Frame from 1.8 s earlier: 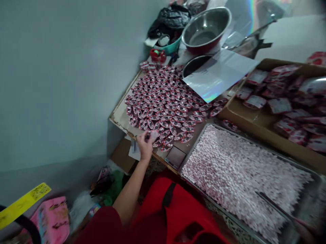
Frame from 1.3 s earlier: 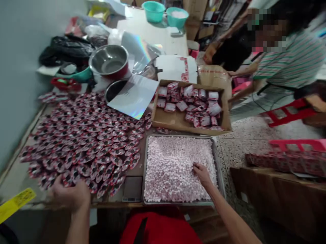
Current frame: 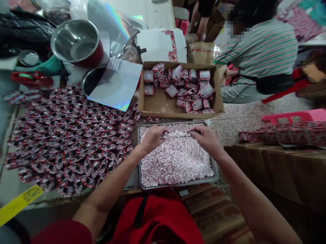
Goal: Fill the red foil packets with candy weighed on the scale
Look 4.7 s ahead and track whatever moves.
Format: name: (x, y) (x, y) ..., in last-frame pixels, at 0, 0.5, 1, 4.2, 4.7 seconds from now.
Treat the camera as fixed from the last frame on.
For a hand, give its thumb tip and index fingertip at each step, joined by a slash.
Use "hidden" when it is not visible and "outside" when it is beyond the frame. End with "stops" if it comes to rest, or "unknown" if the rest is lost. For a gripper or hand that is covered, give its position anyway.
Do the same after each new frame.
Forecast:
narrow metal scoop: (179, 134) (187, 144) (185, 149) (187, 149) (187, 149)
red foil packet: (164, 134) (166, 140) (162, 143) hidden hidden
dark red metal bowl: (95, 80) (95, 80) (95, 80) (95, 80) (88, 78)
left hand: (164, 139)/(168, 133) (163, 143)/(168, 138) (162, 148)/(164, 142) (73, 120)/(76, 119) (89, 84)/(85, 82)
right hand: (190, 133)/(187, 135) (202, 144)/(199, 144) (188, 149)/(188, 150) (121, 115)/(129, 112) (123, 82)/(125, 85)

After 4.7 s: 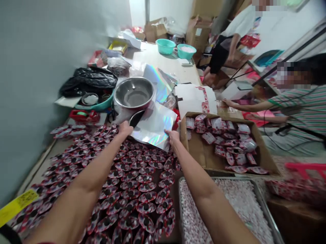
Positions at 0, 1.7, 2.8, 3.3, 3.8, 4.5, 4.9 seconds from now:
holographic foil sheet: (154, 125) (185, 101) stops
dark red metal bowl: (138, 121) (168, 104) stops
bunch of red foil packets: (117, 190) (117, 190) (120, 190) (119, 179) (125, 161) (125, 151) (125, 151)
left hand: (137, 126)/(133, 124) outside outside (137, 240)/(110, 232) (139, 203)/(112, 202) (122, 220)/(120, 213) (137, 214)/(133, 210)
right hand: (166, 126)/(167, 128) (169, 198)/(169, 184) (158, 243)/(162, 233) (160, 226)/(166, 216) (152, 201)/(167, 187) outside (180, 234)/(174, 231)

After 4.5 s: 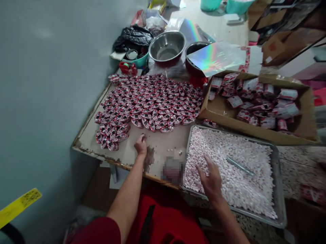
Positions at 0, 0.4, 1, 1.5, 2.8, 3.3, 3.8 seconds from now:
left hand: (145, 137)/(144, 134) (155, 137)/(152, 135) (175, 148)/(173, 145) (204, 146)/(208, 144) (196, 118)/(197, 119) (227, 137)/(226, 136) (172, 190)/(175, 188)
right hand: (200, 167)/(204, 156) (183, 152)/(179, 151) (174, 149)/(173, 150) (202, 148)/(200, 146) (281, 154)/(273, 152) (271, 149)/(268, 148) (187, 197)/(178, 186)

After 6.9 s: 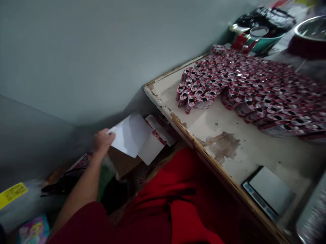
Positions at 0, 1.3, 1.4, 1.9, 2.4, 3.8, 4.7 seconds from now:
holographic foil sheet: (129, 134) hidden hidden hidden outside outside outside
small digital scale: (267, 192) (267, 192) (267, 192) (267, 192) (267, 192) (272, 151) (270, 149)

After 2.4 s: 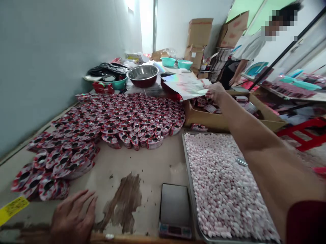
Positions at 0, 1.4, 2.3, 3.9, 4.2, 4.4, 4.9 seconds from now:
small digital scale: (175, 209) (159, 169) (162, 164) (165, 178) stops
red foil packet: hidden hidden hidden (169, 181) (166, 199) (161, 195) (119, 187)
left hand: (93, 198)/(93, 193) (153, 189)/(153, 175) (152, 187)/(150, 173) (172, 191)/(169, 175) (169, 208)/(167, 186) (164, 208)/(159, 182) (125, 196)/(119, 178)
right hand: (204, 83)/(204, 88) (166, 187)/(157, 167) (169, 154)/(163, 150) (176, 186)/(168, 167) (170, 203)/(164, 202) (189, 195)/(184, 182) (179, 178)/(179, 179)

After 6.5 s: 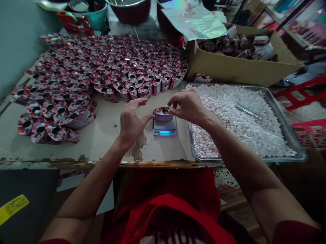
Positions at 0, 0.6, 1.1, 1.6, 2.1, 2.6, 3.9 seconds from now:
red foil packet: (164, 115) (124, 113) outside outside outside outside hidden
red foil packet: hidden (56, 137) (56, 137) (52, 137) (161, 114) (166, 114) (162, 116)
small pale candy piece: (169, 106) hidden hidden hidden (188, 112) (183, 105) hidden
left hand: (152, 116)/(147, 101) (117, 121)/(117, 112) outside (68, 140)/(58, 136) (155, 122)/(157, 116) (133, 112)/(131, 107) (163, 122)/(160, 109)

